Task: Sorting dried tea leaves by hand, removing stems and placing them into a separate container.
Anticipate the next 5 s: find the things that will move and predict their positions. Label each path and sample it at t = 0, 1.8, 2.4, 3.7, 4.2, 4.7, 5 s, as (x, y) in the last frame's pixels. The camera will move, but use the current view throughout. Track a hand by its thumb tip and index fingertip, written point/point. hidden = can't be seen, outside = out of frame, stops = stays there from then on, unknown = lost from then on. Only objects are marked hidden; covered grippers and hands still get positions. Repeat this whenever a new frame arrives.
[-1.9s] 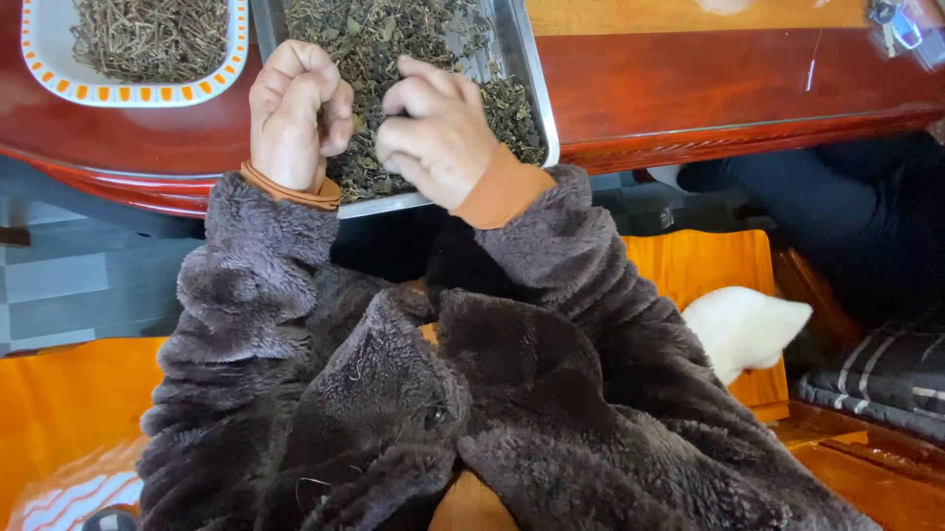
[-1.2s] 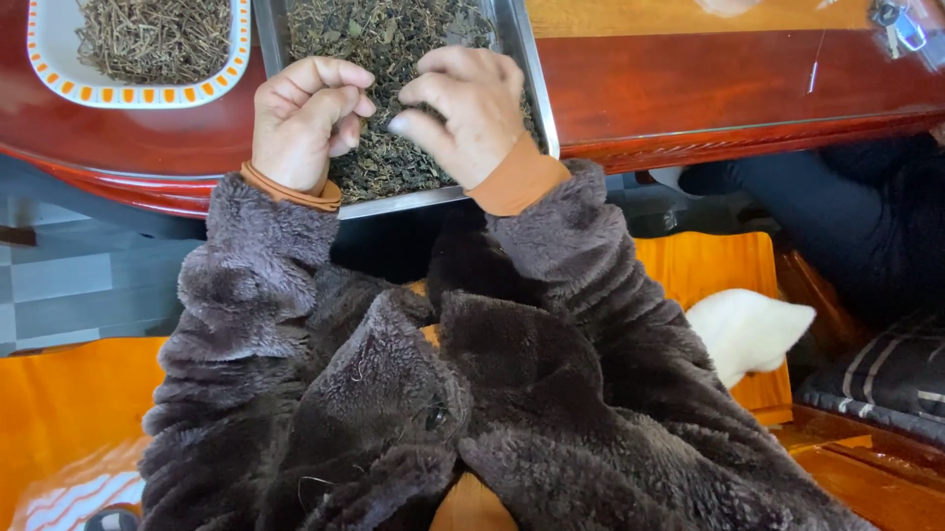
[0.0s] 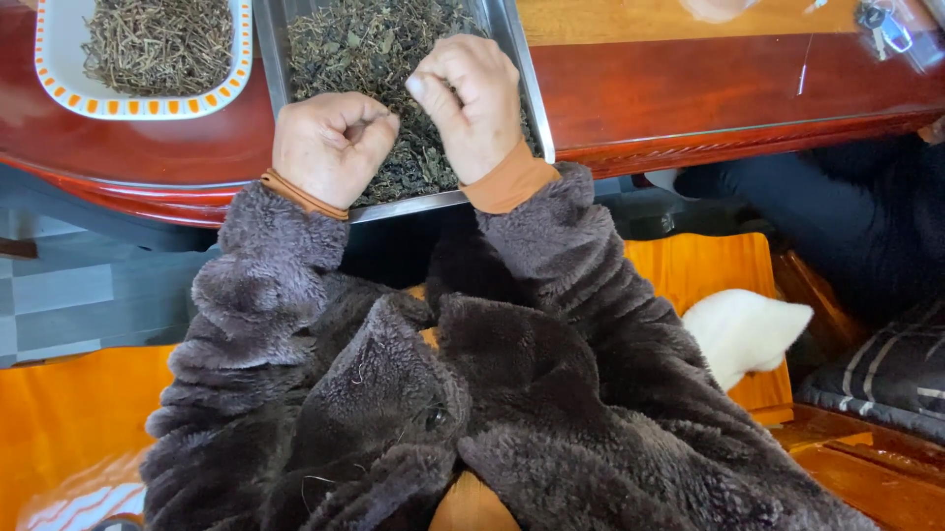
left hand: (393, 115)/(389, 136) outside (328, 116)/(334, 88) (381, 72)/(371, 74) (371, 89)/(369, 66) (374, 84)/(359, 82) (366, 77)/(355, 62)
right hand: (414, 76)/(428, 92) (497, 54)/(474, 63) (491, 73)/(475, 82) (475, 81)/(470, 100) (487, 71)/(478, 81) (468, 91)/(462, 85) (386, 100)/(394, 81)

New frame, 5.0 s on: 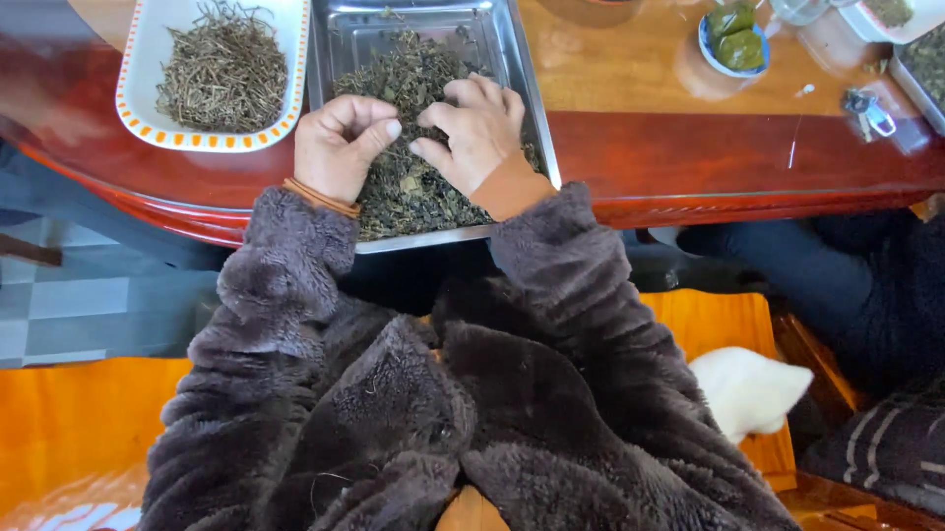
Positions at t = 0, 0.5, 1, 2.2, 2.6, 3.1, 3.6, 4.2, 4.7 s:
left hand: (401, 125)/(393, 112) (369, 126)/(394, 112) (413, 152)/(404, 158) (357, 105)/(331, 119) (423, 101)/(426, 107) (424, 140)/(420, 142) (436, 138)/(427, 133) (416, 105)/(403, 119) (380, 101)/(360, 114)
right hand: (416, 145)/(423, 129) (450, 114)/(456, 124) (432, 134)/(430, 119) (449, 128)/(448, 118) (464, 112)/(460, 113) (464, 114)/(460, 115) (444, 128)/(450, 137) (479, 100)/(479, 120) (496, 133)/(500, 137)

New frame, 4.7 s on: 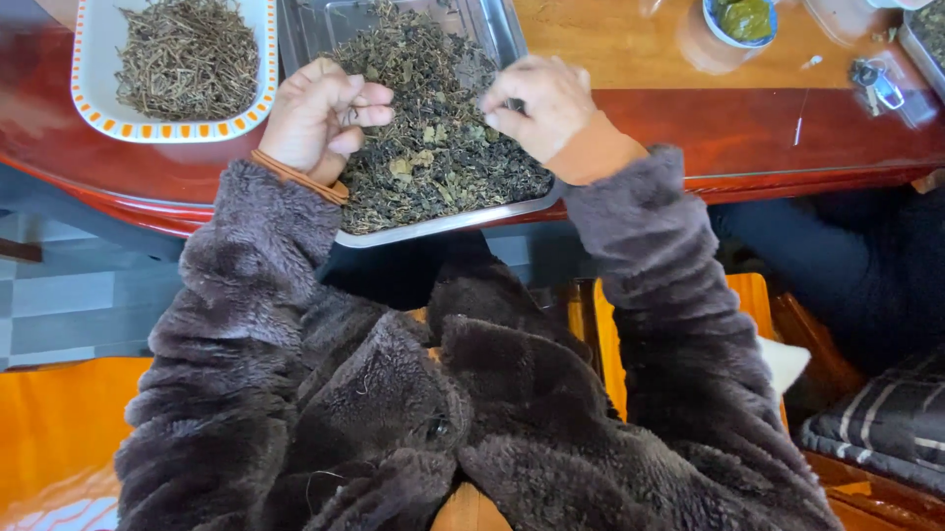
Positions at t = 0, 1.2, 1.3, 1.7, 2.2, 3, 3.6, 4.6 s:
left hand: (362, 84)/(340, 99) (373, 82)/(369, 95) (375, 111)/(370, 118) (374, 141)/(370, 136) (388, 91)/(380, 86) (412, 131)/(406, 116) (331, 76)/(325, 89) (317, 50)/(299, 81)
right hand: (488, 117)/(493, 121) (483, 90)/(487, 109) (492, 93)/(491, 110) (484, 108)/(492, 128) (464, 94)/(464, 109) (424, 118)/(424, 125) (383, 139)/(396, 131) (372, 152)/(369, 160)

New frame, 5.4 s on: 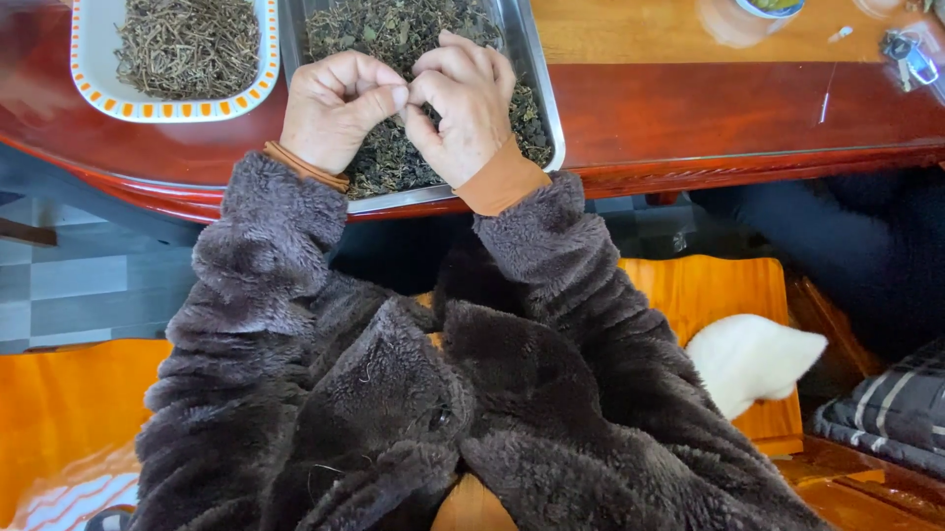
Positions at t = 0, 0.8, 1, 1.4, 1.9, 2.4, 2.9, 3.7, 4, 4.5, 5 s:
left hand: (410, 90)/(402, 89) (333, 38)/(336, 52) (328, 35)/(332, 47) (337, 37)/(337, 47) (344, 39)/(342, 51) (349, 40)/(346, 53) (344, 45)/(358, 37) (347, 43)/(363, 41) (382, 69)/(383, 57) (383, 64)/(385, 72) (402, 86)/(396, 96)
right hand: (408, 103)/(419, 115) (467, 104)/(437, 97) (480, 83)/(473, 82) (431, 74)/(393, 35) (476, 44)/(460, 54) (394, 122)/(412, 77) (423, 46)/(416, 37) (413, 96)/(416, 90) (418, 81)/(418, 71) (414, 86)/(418, 44) (412, 86)/(424, 95)

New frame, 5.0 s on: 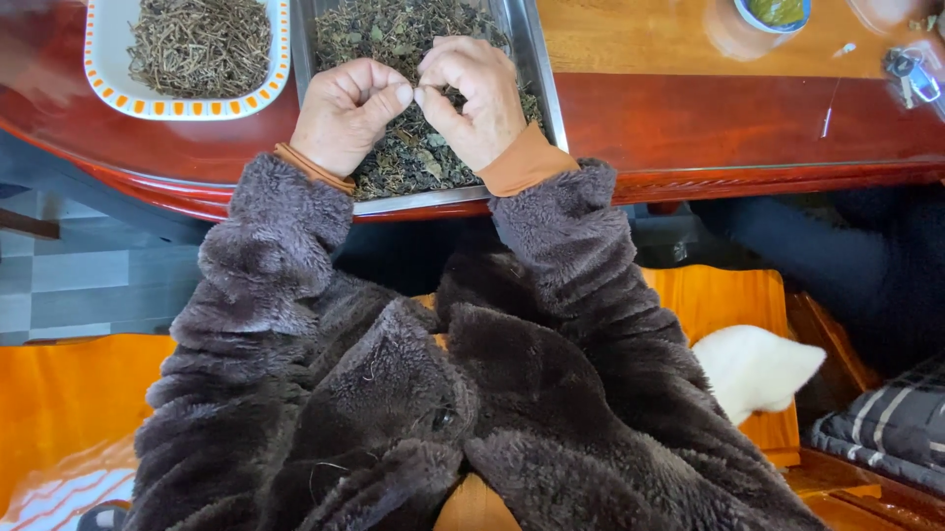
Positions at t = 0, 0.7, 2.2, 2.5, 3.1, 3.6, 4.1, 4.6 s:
left hand: (411, 88)/(404, 98) (415, 95)/(412, 94) (422, 100)/(409, 108) (409, 92)/(402, 103) outside outside (410, 111)/(400, 115) (396, 103)/(395, 102)
right hand: (420, 89)/(433, 97) (424, 82)/(428, 88) (415, 100)/(432, 106) (433, 87)/(445, 100) (441, 103)/(448, 112) (452, 101)/(461, 119) stops

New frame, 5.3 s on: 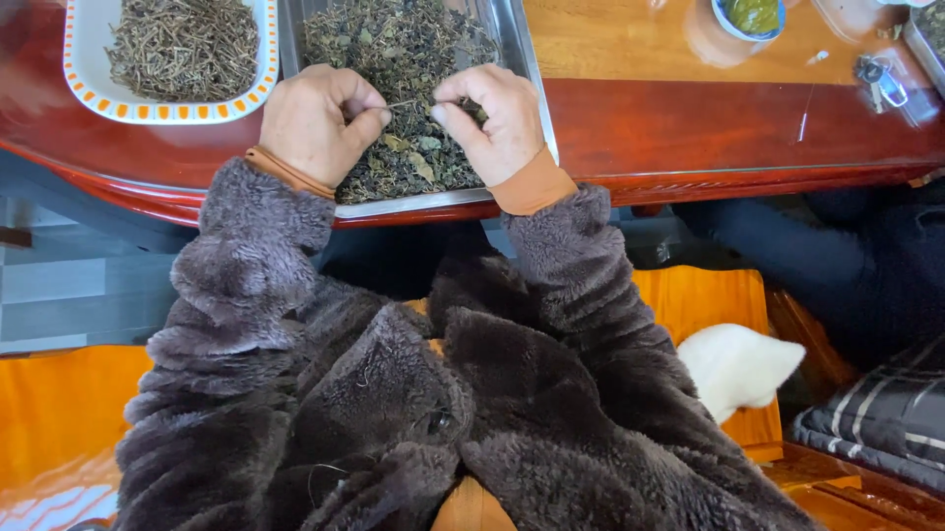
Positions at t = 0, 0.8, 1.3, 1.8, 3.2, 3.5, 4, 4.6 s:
metal tray of dried tea leaves: (413, 81) (413, 81) (413, 81) (413, 81) (413, 81) (415, 77) (435, 81) (429, 74)
left hand: (383, 111)/(379, 112) (374, 69)/(363, 37) (341, 61)/(339, 38) (350, 61)/(354, 45) (366, 67)/(381, 69) (364, 69)/(379, 69) (356, 72)/(372, 70) (372, 84)/(386, 83)
right hand: (437, 102)/(435, 101) (396, 54)/(402, 59) (425, 74)/(427, 86) (413, 93)/(415, 102) (504, 89)/(511, 90) (534, 82)/(533, 44) (546, 131)/(552, 96) outside

